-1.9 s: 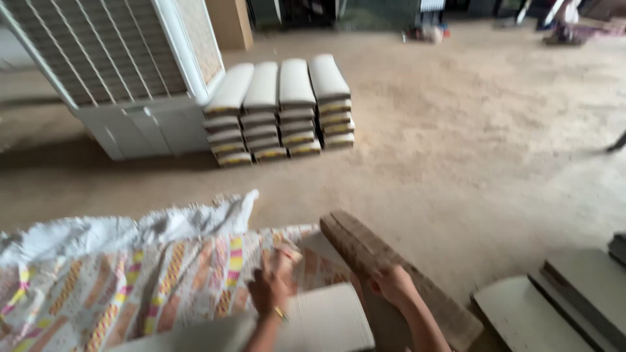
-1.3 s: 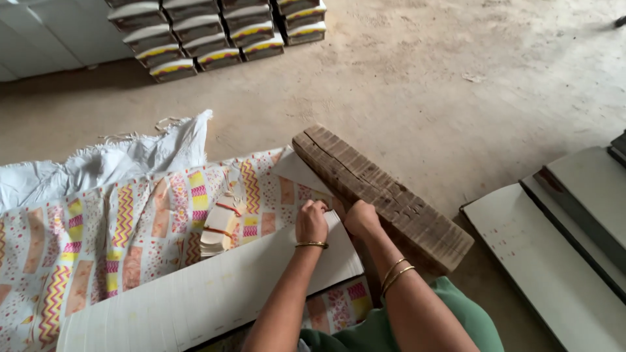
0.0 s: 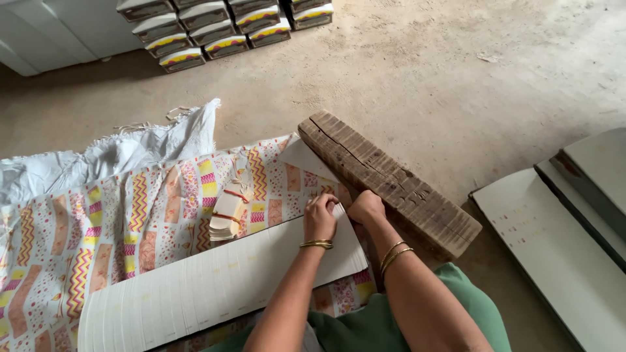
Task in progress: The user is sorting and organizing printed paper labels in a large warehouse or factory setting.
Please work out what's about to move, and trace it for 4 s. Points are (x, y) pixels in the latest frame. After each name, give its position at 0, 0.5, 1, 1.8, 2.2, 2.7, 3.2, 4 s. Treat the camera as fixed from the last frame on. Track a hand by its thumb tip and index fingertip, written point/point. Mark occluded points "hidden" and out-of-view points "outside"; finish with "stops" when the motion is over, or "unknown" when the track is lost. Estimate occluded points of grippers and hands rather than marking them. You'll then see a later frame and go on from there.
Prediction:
left hand: (333, 202)/(334, 201) (261, 234)/(256, 236) (223, 251)/(224, 255) (158, 266)/(152, 271) (141, 290)/(128, 287) (345, 216)/(325, 184) (365, 223)/(338, 187) (347, 235)/(321, 207)
right hand: (348, 212)/(361, 207) (351, 212)/(364, 216) (362, 210)/(368, 213) (356, 226)/(362, 226) (368, 217)/(373, 218) (335, 193)/(350, 198) (349, 200)/(354, 195) (321, 202)/(334, 216)

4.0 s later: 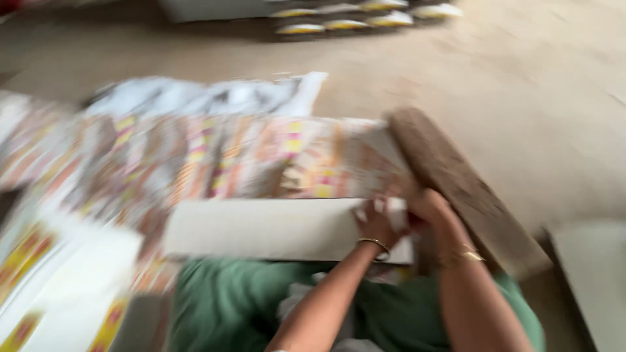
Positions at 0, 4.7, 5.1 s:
left hand: (405, 229)/(386, 195) outside outside

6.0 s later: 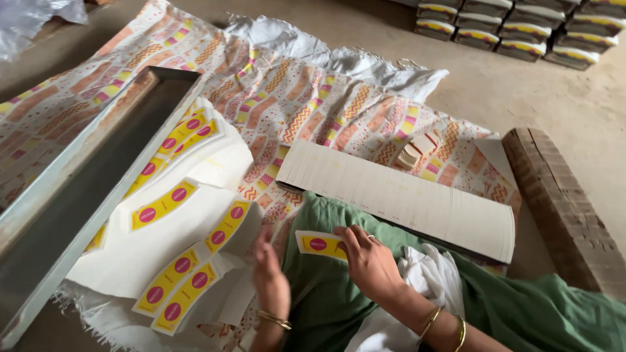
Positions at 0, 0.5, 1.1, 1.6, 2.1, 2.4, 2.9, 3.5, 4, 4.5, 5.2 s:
thin stack of yellow and pink labels: (331, 246) (329, 245) (432, 226) (568, 230) (541, 235) (537, 231) (544, 233) (361, 244) (352, 242) (347, 248) (343, 249)
left hand: (276, 247)/(279, 228) (305, 246)/(305, 222) (401, 205)/(403, 197) (540, 216)/(536, 183) (554, 229)/(533, 181) (554, 229)/(530, 179) (529, 227)/(517, 178) (328, 258)/(329, 242) (333, 274)/(334, 255) (342, 259)/(332, 242) (335, 260)/(330, 240)
right hand: (345, 248)/(337, 233) (341, 255)/(337, 237) (443, 219)/(442, 208) (574, 216)/(583, 215) (548, 221)/(554, 221) (545, 220)/(548, 220) (551, 221)/(556, 220) (367, 250)/(356, 240) (353, 252)/(351, 239) (352, 253)/(348, 239) (350, 252)/(345, 238)

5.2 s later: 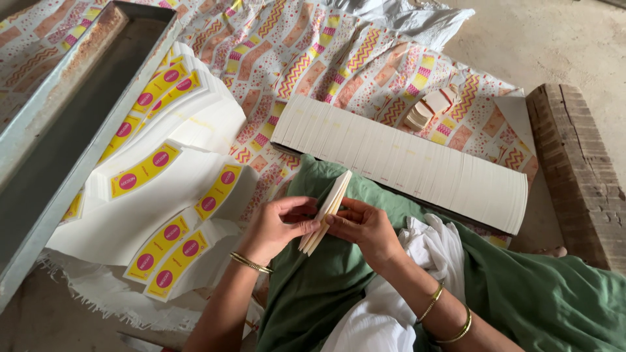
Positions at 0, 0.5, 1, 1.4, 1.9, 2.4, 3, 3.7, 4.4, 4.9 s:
thin stack of yellow and pink labels: (327, 212) (320, 210) (319, 224) (314, 227) (349, 208) (577, 174) (541, 192) (533, 191) (521, 191) (531, 182)
thin stack of yellow and pink labels: hidden (304, 201) (154, 245) (150, 255) (150, 255) hidden hidden hidden hidden hidden
left hand: (317, 224)/(314, 202) (289, 209)/(290, 195) (140, 249)/(140, 239) (247, 229)/(253, 206) (330, 206)/(334, 197) (531, 151)/(554, 110) (539, 187)/(545, 141) (544, 184)/(548, 132) (537, 181)/(542, 126) (545, 176)/(543, 124)
right hand: (333, 217)/(330, 201) (334, 217)/(321, 198) (343, 223)/(331, 212) (328, 233)/(320, 220) (362, 215)/(355, 201) (574, 159)/(582, 155) (555, 176)/(568, 176) (544, 176)/(550, 175) (525, 197)/(536, 202) (526, 206)/(533, 206)

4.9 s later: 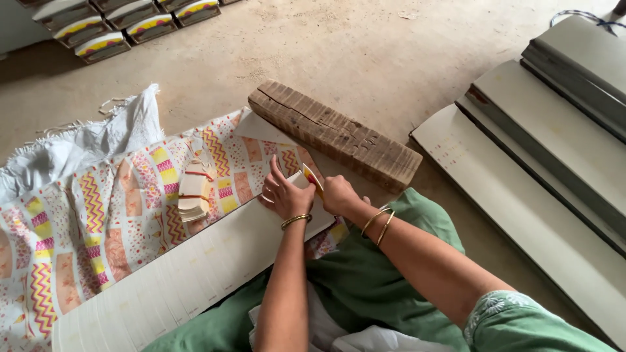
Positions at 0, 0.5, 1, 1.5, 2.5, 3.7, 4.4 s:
thin stack of yellow and pink labels: (315, 183) (319, 187) (322, 197) (322, 199) (318, 196) stops
right hand: (329, 202)/(334, 195) (328, 209)/(337, 200) (313, 178)/(316, 173) (308, 179)/(310, 173) (327, 206)/(336, 202) (313, 178)/(315, 179) (306, 178)/(312, 173)

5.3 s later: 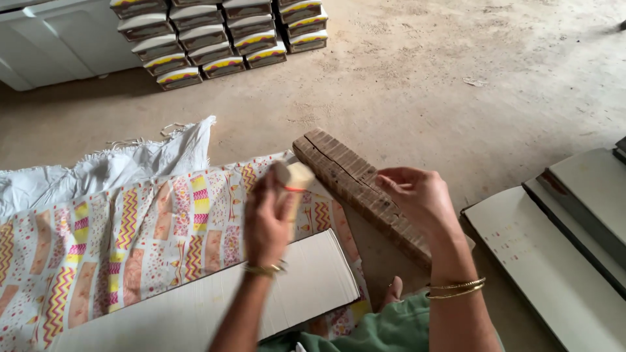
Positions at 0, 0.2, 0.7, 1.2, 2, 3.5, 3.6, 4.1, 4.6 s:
small rubber-banded paper bundle: (291, 188) (343, 226) (358, 228) (364, 274) (246, 237) (246, 237) (246, 237) (246, 237) (215, 242)
left hand: (293, 195)/(270, 173) (345, 227)/(338, 205) (358, 256)/(357, 229) (358, 294)/(372, 272) (310, 236)/(296, 209) outside outside (104, 290)/(93, 284) (226, 242)/(209, 234)
right hand: (379, 181)/(381, 177) (385, 178)/(386, 176) (391, 175)/(390, 173) (400, 172)/(397, 170) (373, 178)/(372, 179) (350, 219)/(355, 224) (348, 217)/(352, 226) (328, 252)/(345, 249) (318, 281)/(335, 262)

